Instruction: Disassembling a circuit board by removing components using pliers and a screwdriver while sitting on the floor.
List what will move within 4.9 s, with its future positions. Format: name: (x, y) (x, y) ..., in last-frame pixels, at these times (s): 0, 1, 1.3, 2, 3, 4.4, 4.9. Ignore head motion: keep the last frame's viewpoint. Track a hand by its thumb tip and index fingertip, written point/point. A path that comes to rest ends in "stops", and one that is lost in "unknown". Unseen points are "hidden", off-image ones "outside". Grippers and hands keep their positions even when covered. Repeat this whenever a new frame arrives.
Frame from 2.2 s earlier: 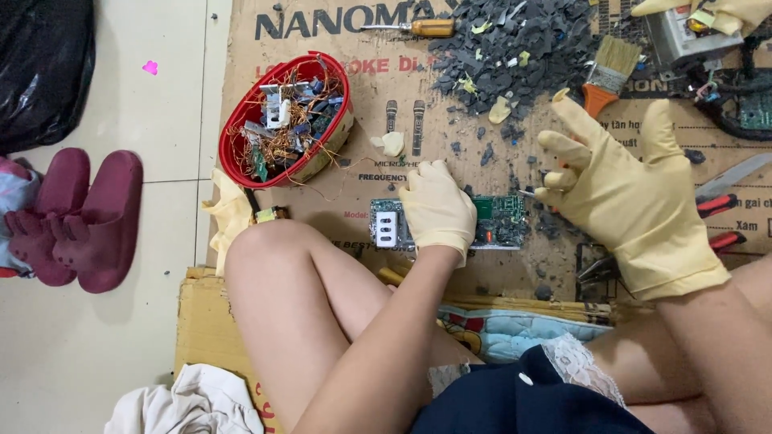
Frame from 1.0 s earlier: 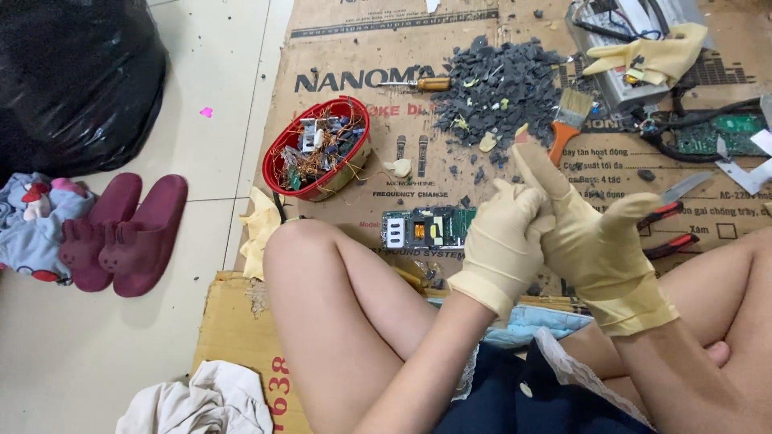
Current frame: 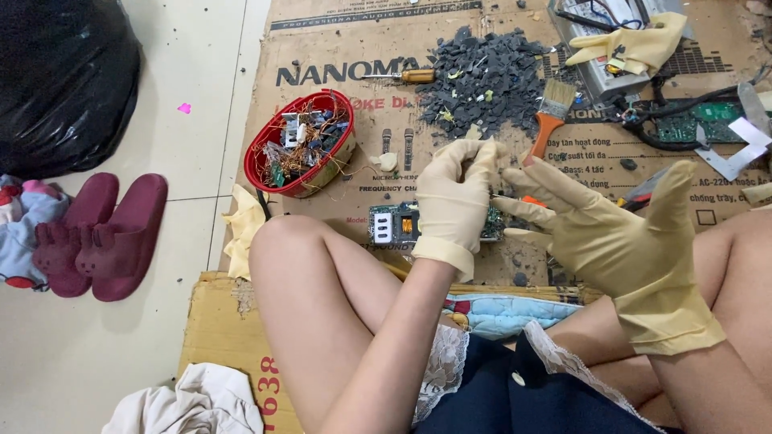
orange and blue screwdriver: (540, 205) (541, 194) (507, 235) (478, 256) (492, 258) (488, 257) (478, 245)
left hand: (488, 150)/(501, 151) (431, 191)/(420, 192) (431, 197)/(420, 195) (436, 203)/(426, 201) stops
right hand: (681, 168)/(532, 165) (548, 204)/(555, 189) (507, 234)/(507, 232) (470, 251)/(481, 264) (493, 251)/(488, 276) (479, 255)/(490, 265) (466, 242)/(469, 262)

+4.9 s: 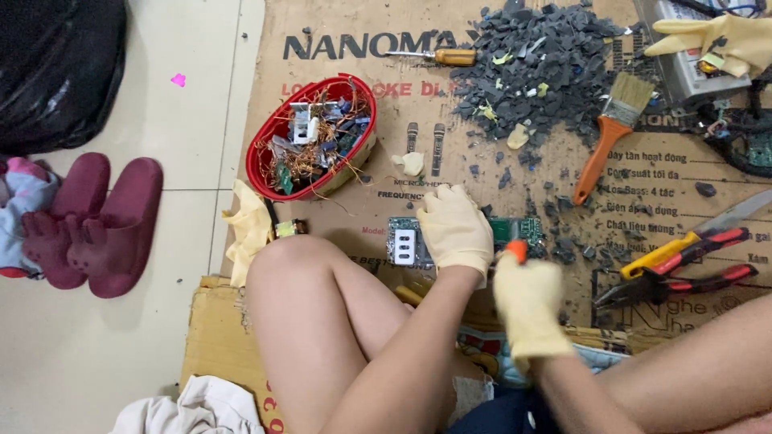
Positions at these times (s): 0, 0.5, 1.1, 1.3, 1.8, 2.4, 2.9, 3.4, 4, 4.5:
green circuit board: (466, 240) (461, 241) (460, 239) (459, 238) (462, 237) (462, 237) (462, 236) (463, 236) (484, 230) (488, 203)
orange and blue screwdriver: (516, 259) (557, 238) (538, 212) (520, 220) (503, 219) (501, 217) (507, 215) (635, 202) (616, 301) (635, 275)
left hand: (475, 206)/(462, 202) (469, 207)/(455, 197) (471, 204)/(458, 199) (471, 205)/(459, 199) (470, 204)/(460, 197) (478, 209)/(463, 197) (478, 208)/(462, 197) (472, 199)/(459, 192) (502, 270)/(469, 198) (479, 230)/(471, 182)
right hand: (503, 256)/(503, 275) (548, 247)/(563, 242) (514, 234)/(537, 223) (511, 237)/(526, 228) (501, 233)/(521, 222) (491, 236)/(509, 226) (512, 234)/(520, 225) (612, 210)/(632, 186) (598, 307)/(613, 284) (615, 271)/(614, 248)

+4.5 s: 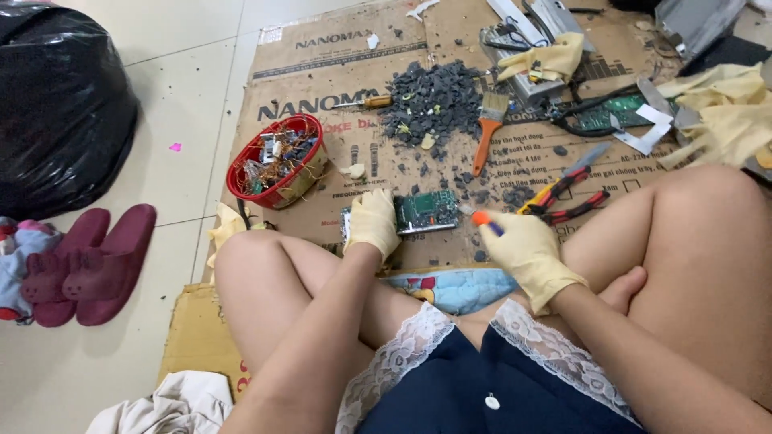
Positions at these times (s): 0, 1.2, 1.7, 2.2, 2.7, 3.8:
green circuit board: (401, 216) (354, 149) (336, 177) (343, 176) (337, 172) (320, 171)
orange and blue screwdriver: (489, 223) (576, 161) (578, 177) stops
orange-handled paintbrush: (489, 128) (489, 128) (489, 128) (476, 116) (472, 85) (414, 225)
left hand: (398, 238)/(385, 202) (344, 145)/(351, 133) (335, 173)/(340, 163) (344, 179)/(344, 164) (340, 168)/(334, 160) (321, 170)/(306, 156)
right hand: (481, 229)/(483, 221) (565, 169)/(571, 172) (492, 144)/(497, 151) (465, 141)/(478, 144) (497, 97)/(499, 99) (441, 209)/(447, 208)

